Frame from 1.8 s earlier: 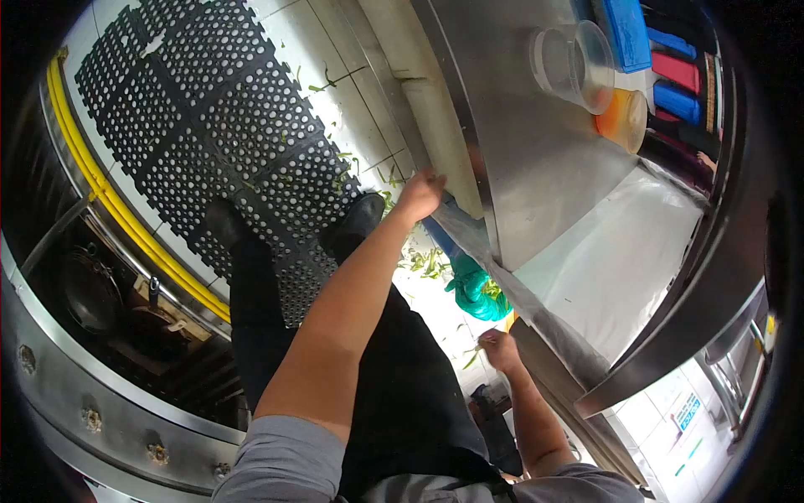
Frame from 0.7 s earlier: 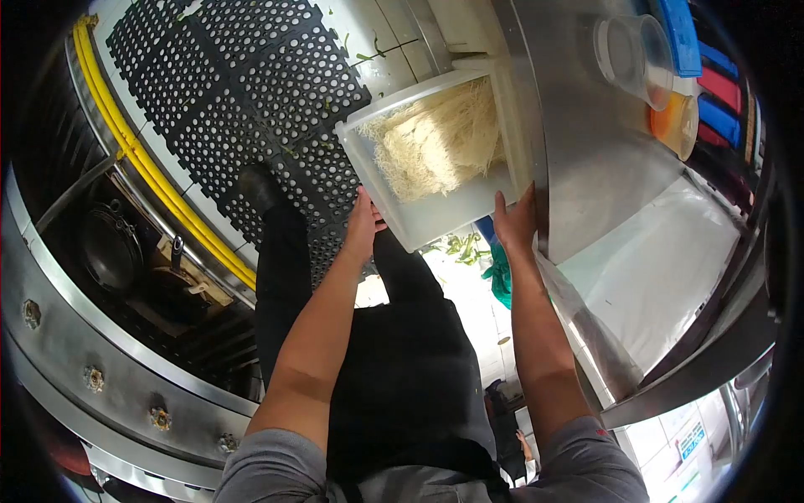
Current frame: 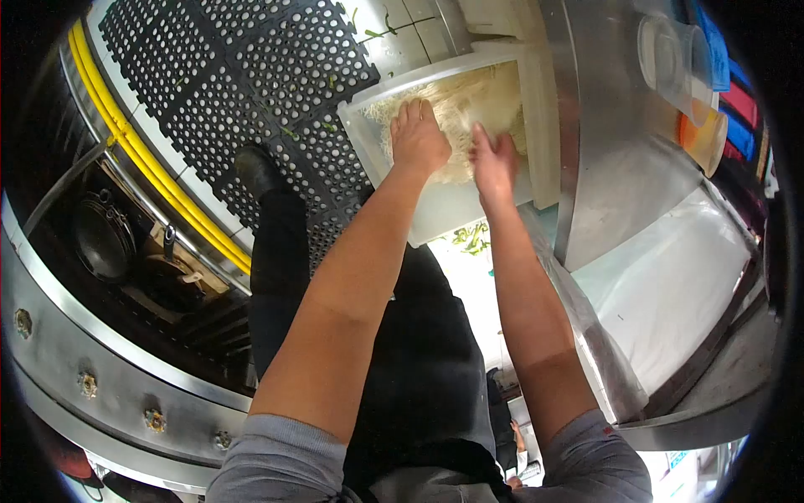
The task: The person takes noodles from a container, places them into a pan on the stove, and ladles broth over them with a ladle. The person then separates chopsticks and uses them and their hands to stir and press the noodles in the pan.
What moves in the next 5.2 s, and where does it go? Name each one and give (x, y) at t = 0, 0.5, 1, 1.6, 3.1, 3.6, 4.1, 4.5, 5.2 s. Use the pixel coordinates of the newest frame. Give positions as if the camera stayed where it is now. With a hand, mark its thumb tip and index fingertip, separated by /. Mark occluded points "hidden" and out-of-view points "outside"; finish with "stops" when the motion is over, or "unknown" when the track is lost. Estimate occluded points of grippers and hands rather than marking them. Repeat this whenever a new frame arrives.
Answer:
white plastic drawer bin: (437, 148) (437, 148) (437, 148) (437, 148) (437, 148) (437, 148) (437, 148) (490, 139) hidden
bundle of dried noodles: (457, 128) (473, 138) (450, 194) (427, 197) (433, 204) (436, 202) (286, 118) (385, 88) (221, 257)
left hand: (439, 132)/(426, 102) (457, 146)/(437, 123) (409, 182)/(404, 185) (390, 234)/(384, 206) (404, 230)/(397, 207) (399, 247)/(403, 200) (294, 171)/(305, 139) (409, 121)/(418, 94) (197, 424)/(185, 342)
right hand: (472, 129)/(483, 135) (491, 153)/(502, 165) (491, 233)/(484, 217) (514, 182)/(496, 179) (515, 244)/(497, 246) (483, 226)/(472, 239) (537, 144)/(547, 154) (539, 143)/(553, 145) (550, 235)/(320, 201)

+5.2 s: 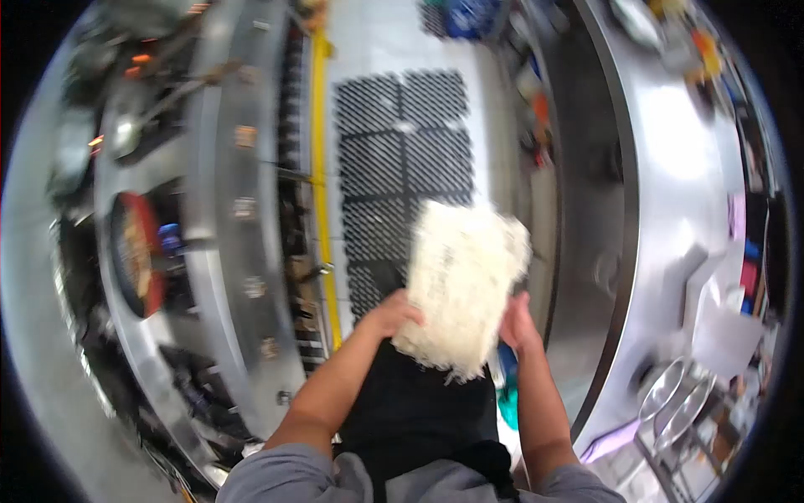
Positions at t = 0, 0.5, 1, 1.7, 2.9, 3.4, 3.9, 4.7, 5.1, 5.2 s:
bundle of dried noodles: (461, 287) (312, 127) (93, 298) (122, 291) (131, 292) (127, 290) (129, 283) (134, 277) stops
long steel ladle: (148, 116) (148, 116) (148, 116) (148, 116) (120, 206) stops
left hand: (421, 323)/(437, 299) (154, 269)/(222, 185) (128, 392)/(136, 351) (129, 328)/(132, 330) (134, 316)/(139, 352) (128, 310)/(126, 336) (130, 307)/(126, 331) (135, 301)/(127, 322) stops
right hand: (524, 292)/(487, 287) (447, 104)/(416, 72) (93, 259)/(102, 253) (174, 86)/(171, 71) (117, 108)/(121, 109) (117, 107)/(121, 115) (127, 109)/(131, 116) stops

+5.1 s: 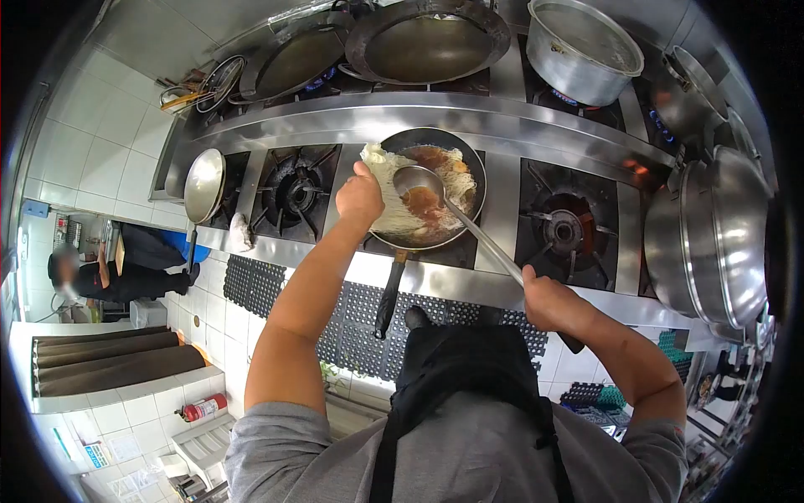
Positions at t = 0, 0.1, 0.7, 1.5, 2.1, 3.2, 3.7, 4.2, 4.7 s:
bundle of dried noodles: (402, 197) (402, 198) (409, 195) (429, 194) (431, 195) stops
long steel ladle: (464, 221) (464, 222) (483, 193) (500, 191) stops
left hand: (371, 194)/(359, 178) (372, 193)/(360, 177) (378, 188)/(366, 171) (397, 175)/(386, 162) (398, 179)/(390, 164) stops
right hand: (537, 299)/(533, 282) (537, 300)/(533, 281) (550, 281)/(552, 268) stops

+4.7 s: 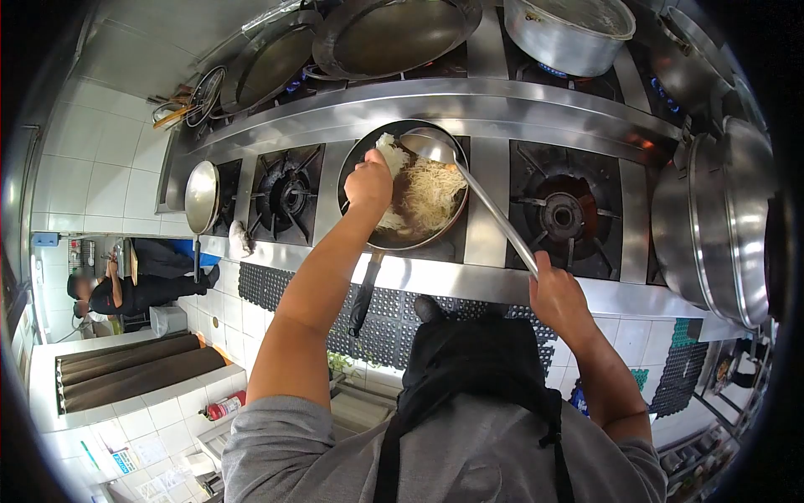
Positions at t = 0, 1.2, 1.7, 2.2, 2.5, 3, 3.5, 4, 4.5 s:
bundle of dried noodles: (416, 192) (364, 216) stops
long steel ladle: (477, 189) (469, 218) (446, 211) (446, 211) (441, 231) (437, 197) (445, 224) (430, 207) (422, 193)
left hand: (376, 173)/(367, 165) (337, 236)/(335, 233) (402, 285)/(400, 286) (387, 289)/(387, 298) (383, 289)/(383, 297) (378, 287)/(379, 297) stops
right hand: (536, 278)/(543, 267) (561, 318)/(561, 293) (528, 291)/(528, 281) (537, 307)/(536, 283) (534, 310)/(529, 292) (535, 280)/(529, 258) (533, 300)/(531, 284) (524, 280)/(520, 260) (512, 271)/(511, 256)

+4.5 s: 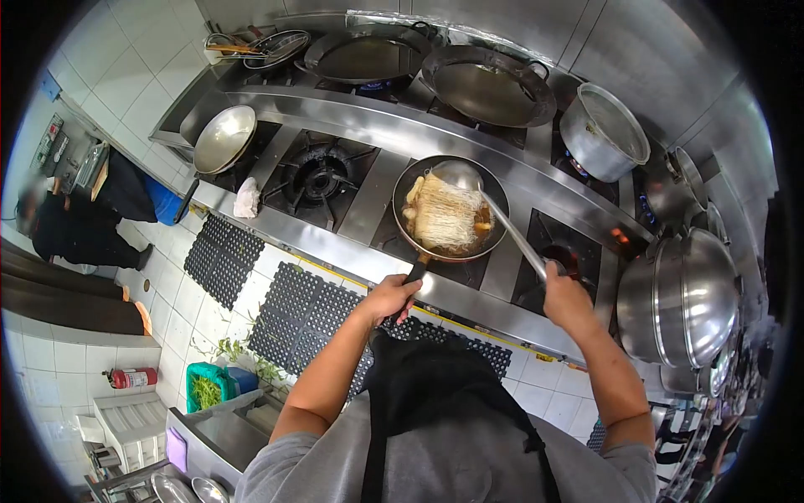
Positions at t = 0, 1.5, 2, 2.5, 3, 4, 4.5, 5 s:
long steel ladle: (500, 215) (519, 233) (507, 275) (516, 268) (515, 270) (494, 226) (497, 229) (482, 252)
left hand: (421, 282)/(417, 291) (411, 252)/(398, 229) (429, 265)/(448, 226) (436, 269)/(461, 231) (330, 299)/(522, 320) (421, 290)/(407, 280) (422, 294)/(417, 281) (419, 294)/(416, 284)
right hand: (553, 288)/(553, 278) (550, 320)/(550, 310) (548, 358)/(544, 347) (562, 362)/(555, 353) (560, 362)/(554, 352) (527, 303)/(529, 286) (547, 307)/(545, 290) (541, 323)/(539, 307)

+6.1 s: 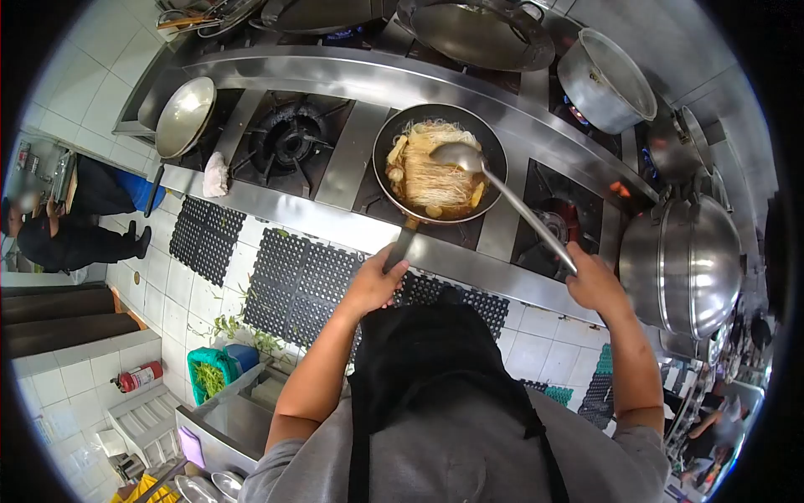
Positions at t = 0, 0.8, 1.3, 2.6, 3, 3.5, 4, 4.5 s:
red frying pan with black handle: (440, 163) (437, 165) (434, 163) (467, 157) (464, 161) (463, 183) (463, 183) (454, 165)
left hand: (407, 265)/(402, 247) (402, 264)/(400, 248) (400, 262)/(398, 254) (426, 271)/(421, 279) (423, 264)/(417, 266) (406, 374)/(407, 376) (406, 453)/(413, 449) (433, 456)/(433, 456)
right hand: (576, 276)/(572, 252) (559, 270)/(558, 250) (505, 292)/(509, 280) (486, 263)/(486, 264) (496, 270)/(501, 278) (497, 368)/(504, 361) (418, 280)/(409, 285) (398, 250)/(404, 263)

